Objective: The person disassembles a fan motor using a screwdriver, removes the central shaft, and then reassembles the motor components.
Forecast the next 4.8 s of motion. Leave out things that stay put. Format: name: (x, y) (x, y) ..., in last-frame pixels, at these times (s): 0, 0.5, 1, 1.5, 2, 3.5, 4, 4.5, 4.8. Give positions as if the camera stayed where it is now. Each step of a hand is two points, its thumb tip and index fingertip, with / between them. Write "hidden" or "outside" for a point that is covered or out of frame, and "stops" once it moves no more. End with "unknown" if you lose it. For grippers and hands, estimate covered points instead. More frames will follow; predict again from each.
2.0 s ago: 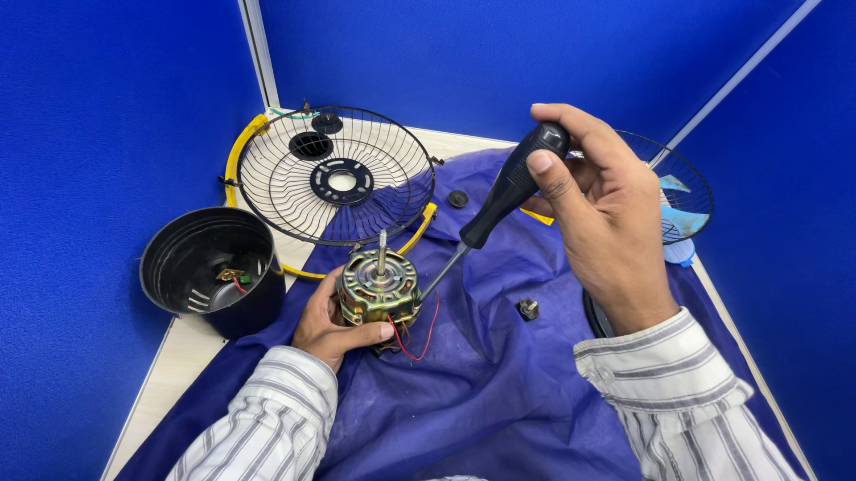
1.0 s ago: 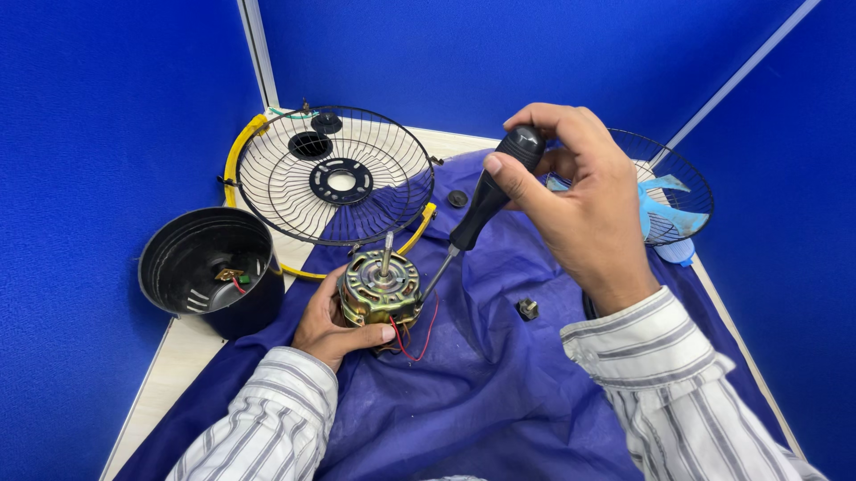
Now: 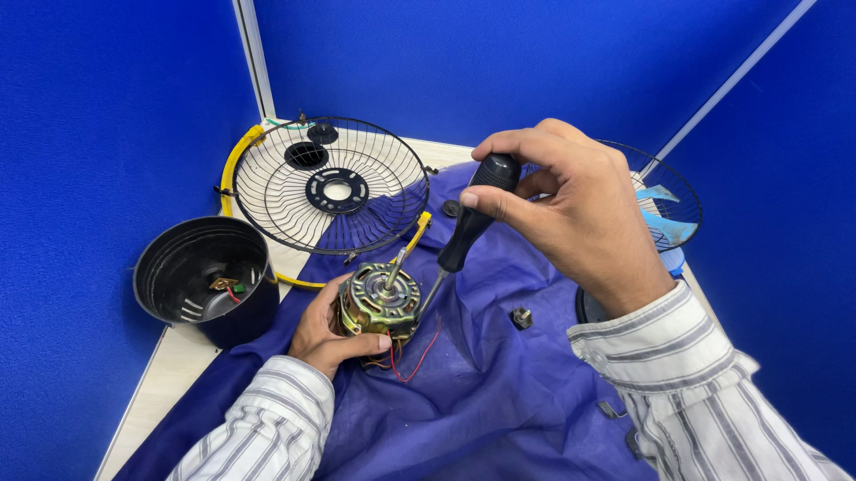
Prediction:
black-handled screwdriver: (467, 232) (471, 238) (465, 242) (460, 250) (482, 263) (480, 249) (508, 288) (479, 256) (486, 259)
right hand: (464, 199)/(480, 152) (470, 200)/(493, 155) (444, 194)/(461, 193) (457, 168)/(467, 185) (502, 176)/(505, 199) (507, 156)/(504, 181) (562, 194)/(544, 235) (532, 187)/(487, 171) (499, 205)/(516, 185)

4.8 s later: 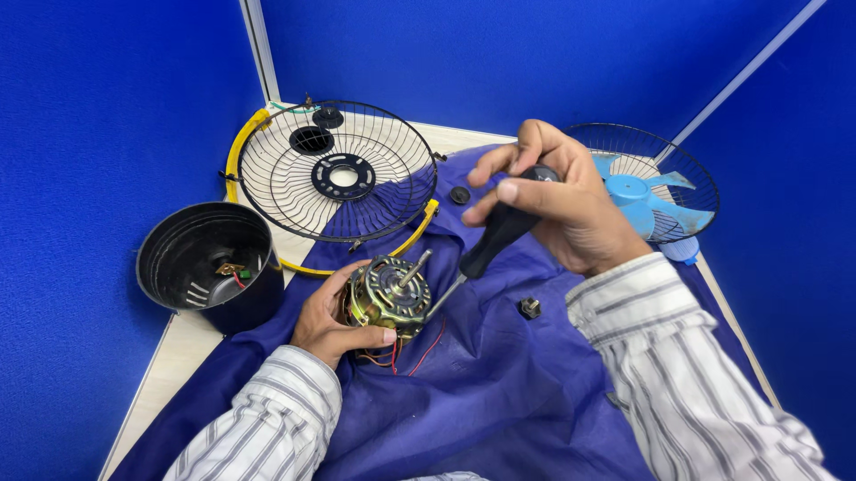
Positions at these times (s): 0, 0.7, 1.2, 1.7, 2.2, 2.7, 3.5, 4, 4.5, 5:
metal fan motor with shaft: (388, 297) (390, 301) (387, 302) (388, 302) (391, 303) (388, 301) (408, 269) (452, 276) stops
black-handled screwdriver: (491, 242) (512, 269) (503, 264) (499, 256) (505, 272) (534, 291) (516, 282) (505, 277) (518, 284) (650, 265)
left hand: (389, 338)/(378, 267) (391, 342)/(382, 268) (389, 345)/(381, 271) (390, 345)/(382, 272) (396, 349)/(383, 269) (401, 342)/(375, 268) (448, 307)/(381, 239) (442, 327)/(437, 230) (459, 328)/(440, 253) (468, 321)/(430, 246)
right hand: (506, 187)/(524, 166) (567, 178)/(554, 215) (555, 161)/(541, 198) (550, 176)/(536, 213) (577, 193)/(549, 230) (622, 237)/(602, 247) (397, 298)/(431, 272) (464, 319)/(467, 246) (486, 322)/(481, 263) (831, 189)/(763, 213)

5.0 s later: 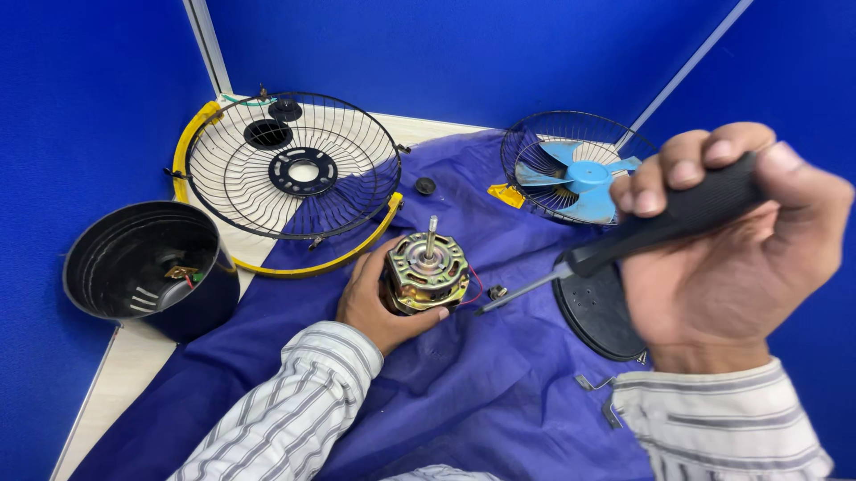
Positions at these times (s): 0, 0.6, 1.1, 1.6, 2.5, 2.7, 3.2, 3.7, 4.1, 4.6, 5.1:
metal fan motor with shaft: (425, 275) (433, 279) (435, 277) (437, 275) (434, 286) (435, 284) (442, 276) (458, 281) (480, 286) (485, 286) (494, 298)
black-handled screwdriver: (618, 244) (515, 239) (516, 247) (493, 227) (477, 244) (486, 265) (529, 249) (558, 263) (580, 270) (596, 270) (614, 287)
left hand: (444, 313)/(401, 241) (440, 330)/(410, 247) (440, 328)/(413, 246) (444, 327)/(417, 240) (444, 332)/(423, 251) (445, 332)/(423, 257) (446, 324)/(422, 239) (455, 335)/(441, 246) (479, 336)/(460, 245) (481, 337)/(464, 249) (483, 347)/(485, 259)
right hand: (777, 163)/(718, 189) (597, 189)/(576, 180) (589, 210)/(568, 202) (522, 187)/(519, 164) (421, 225)/(460, 233) (445, 215)/(480, 233) (556, 203)/(532, 175) (560, 229)/(572, 210) (605, 289)/(580, 233) (602, 265)/(612, 231) (631, 289)/(652, 240)

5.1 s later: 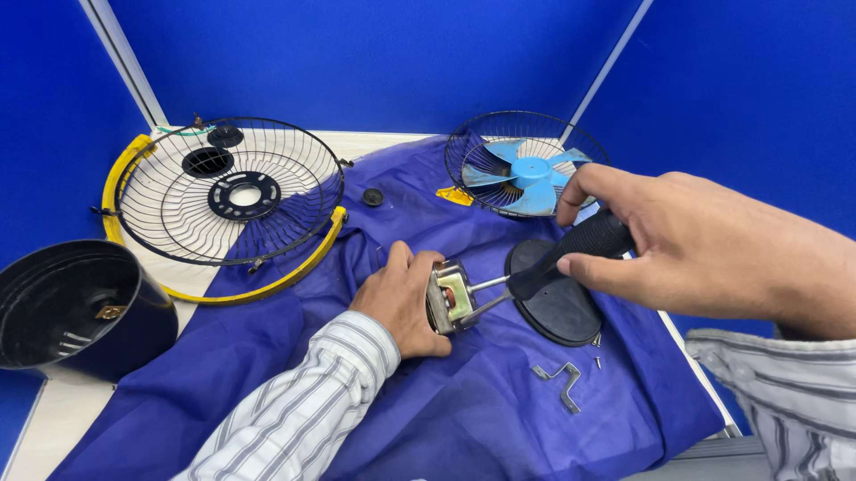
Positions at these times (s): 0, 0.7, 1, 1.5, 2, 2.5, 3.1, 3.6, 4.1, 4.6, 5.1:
black-handled screwdriver: (550, 270) (572, 301) (579, 310) (571, 329) (574, 315) (574, 299) (576, 296) (565, 295) (561, 307) stops
left hand: (444, 346)/(437, 260) (443, 346)/(440, 265) (449, 348)/(445, 266) (444, 355)/(447, 271) (450, 331)/(439, 257) (452, 331)/(435, 258) (454, 331)/(437, 257) (450, 335)/(438, 259) stops
right hand: (563, 270)/(579, 221) (606, 300)/(613, 282) (601, 322)/(613, 292) (601, 357)/(593, 314) (600, 330)/(606, 310) (609, 320)/(606, 281) (600, 313)/(596, 280) (588, 311)/(576, 278) (585, 318)/(588, 310) (591, 315)/(601, 291) (588, 316)/(573, 282)

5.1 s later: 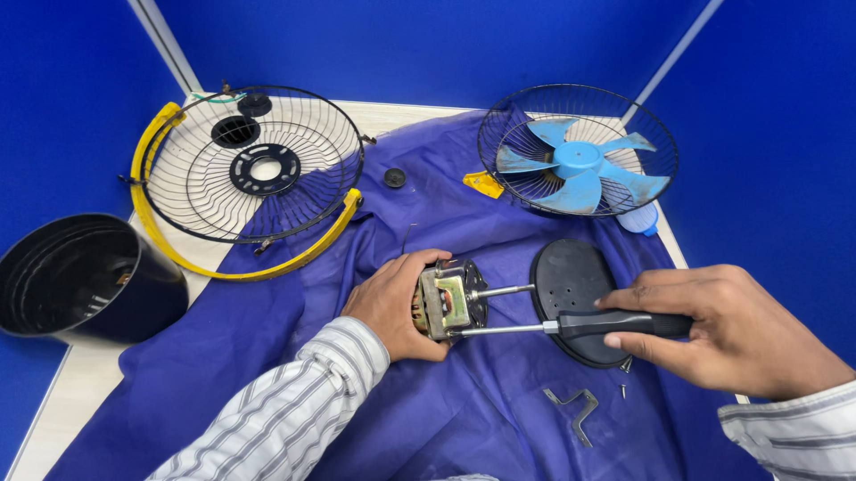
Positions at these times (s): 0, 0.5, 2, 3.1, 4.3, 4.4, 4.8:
right hand: (609, 345)/(597, 301) (617, 341)/(604, 308) (620, 342)/(601, 303) (630, 343)/(635, 306) (608, 338)/(599, 305) (611, 338)/(603, 305) (612, 351)/(611, 323)

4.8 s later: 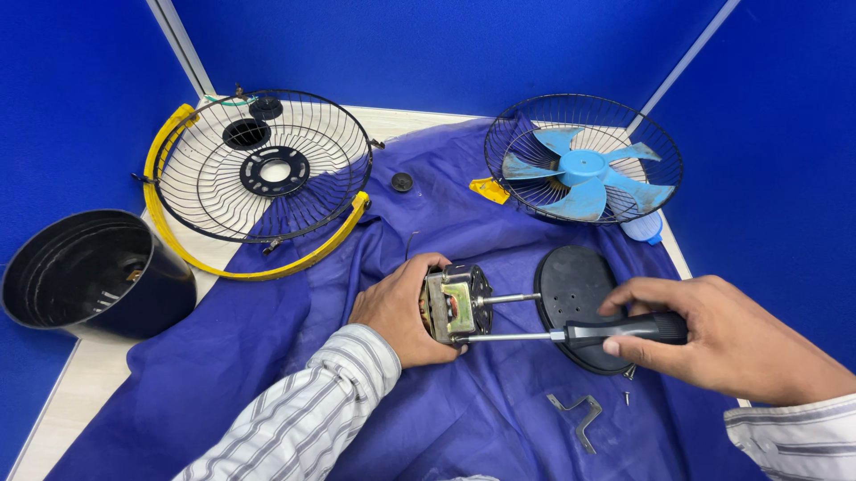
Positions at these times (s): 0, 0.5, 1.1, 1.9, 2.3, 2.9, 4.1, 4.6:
black-handled screwdriver: (584, 334) (588, 334) (588, 333) (622, 304) (587, 292) stops
right hand: (616, 355)/(615, 327) (624, 356)/(626, 324) (615, 324)/(622, 322) (661, 308)/(661, 290) (622, 299)/(628, 274) (622, 300)/(625, 278) (620, 297)/(626, 283) (613, 280)/(621, 284)

